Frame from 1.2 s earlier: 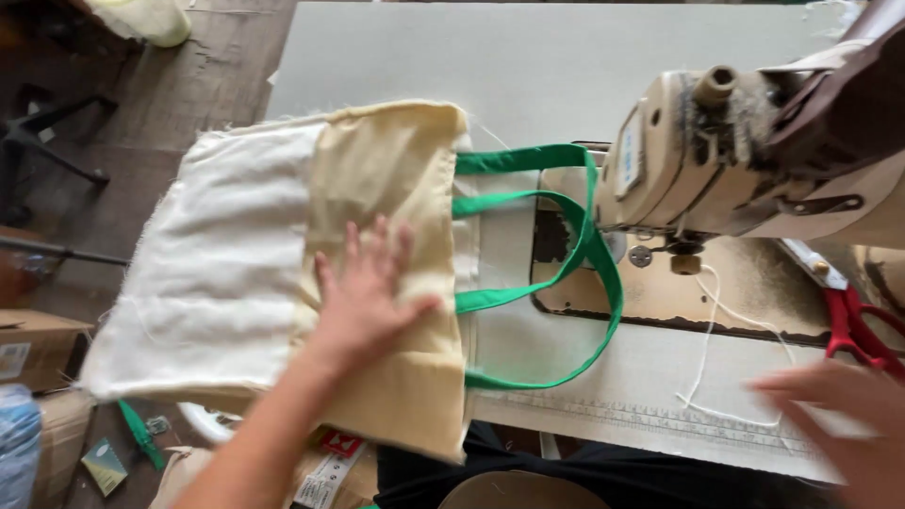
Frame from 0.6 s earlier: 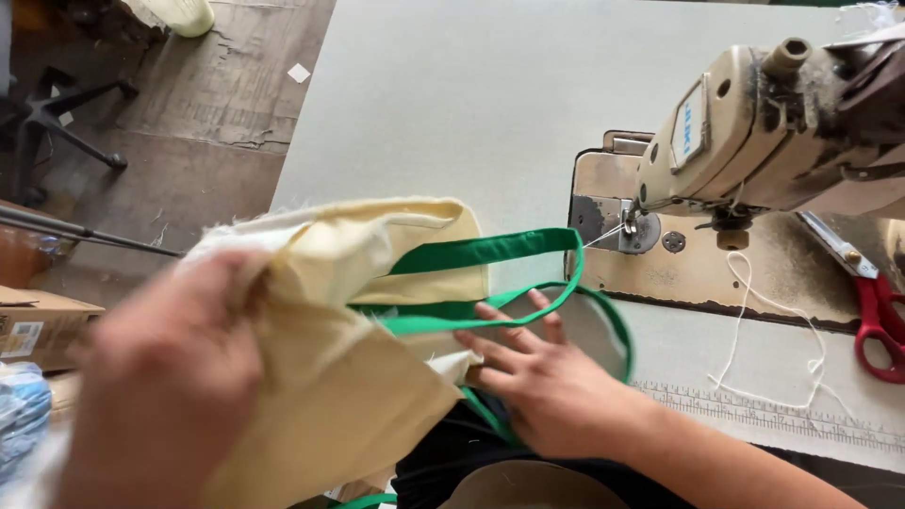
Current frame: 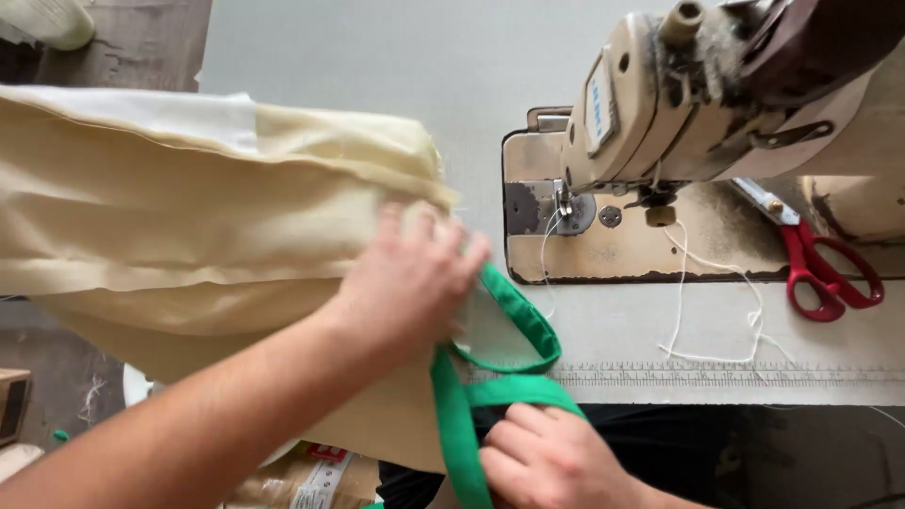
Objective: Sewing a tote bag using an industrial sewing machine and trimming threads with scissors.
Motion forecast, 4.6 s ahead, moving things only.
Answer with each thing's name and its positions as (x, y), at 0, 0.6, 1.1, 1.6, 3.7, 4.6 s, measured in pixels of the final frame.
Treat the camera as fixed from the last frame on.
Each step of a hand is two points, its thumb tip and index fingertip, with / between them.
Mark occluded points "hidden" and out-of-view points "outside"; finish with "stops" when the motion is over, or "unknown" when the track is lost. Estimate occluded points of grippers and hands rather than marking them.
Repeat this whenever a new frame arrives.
cream and white tote bag with green handles: (233, 247) (199, 259) (218, 270) (216, 281) (227, 273) (244, 293)
red-handled scissors: (800, 243) (800, 243) (800, 243) (800, 243) (808, 233) (537, 432)
left hand: (460, 296)/(471, 246) (396, 234)/(412, 184) (396, 190)/(410, 176) (382, 218)/(379, 204) (465, 319)/(469, 251) (473, 374)/(442, 242)
right hand: (476, 464)/(504, 470) (460, 418)/(448, 420) (488, 430)/(475, 432) (436, 351)/(425, 294) (819, 279)/(832, 244) (532, 485)/(539, 495)

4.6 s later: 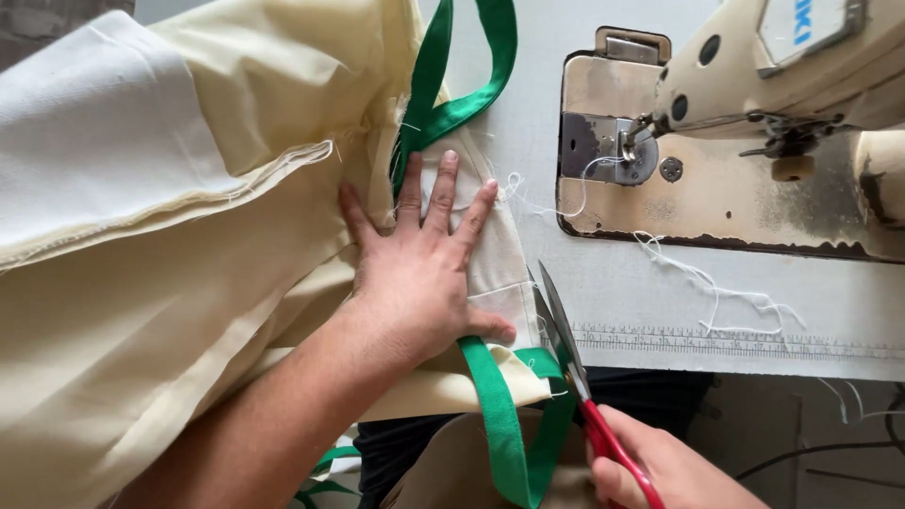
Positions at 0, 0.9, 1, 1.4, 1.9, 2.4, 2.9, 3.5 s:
cream and white tote bag with green handles: (233, 219) (262, 235) (260, 245) (266, 246) (273, 235) (280, 231) (302, 128) (285, 98)
red-handled scissors: (587, 403) (562, 393) (559, 391) (545, 369) (535, 348) (534, 340) (810, 305) outside
left hand: (524, 338)/(493, 180) (521, 347)/(475, 178) (521, 355)/(477, 189) (518, 358)/(479, 189) (515, 354)/(479, 188) (517, 353)/(482, 190) (541, 285)/(557, 139) (537, 262)/(535, 131)
right hand: (591, 462)/(576, 466) (551, 460)/(556, 445) (551, 463)/(553, 442) (534, 437)/(540, 426) (531, 411)/(507, 381) (534, 402)/(510, 373) (785, 347)/(792, 360) (695, 152)/(719, 139)

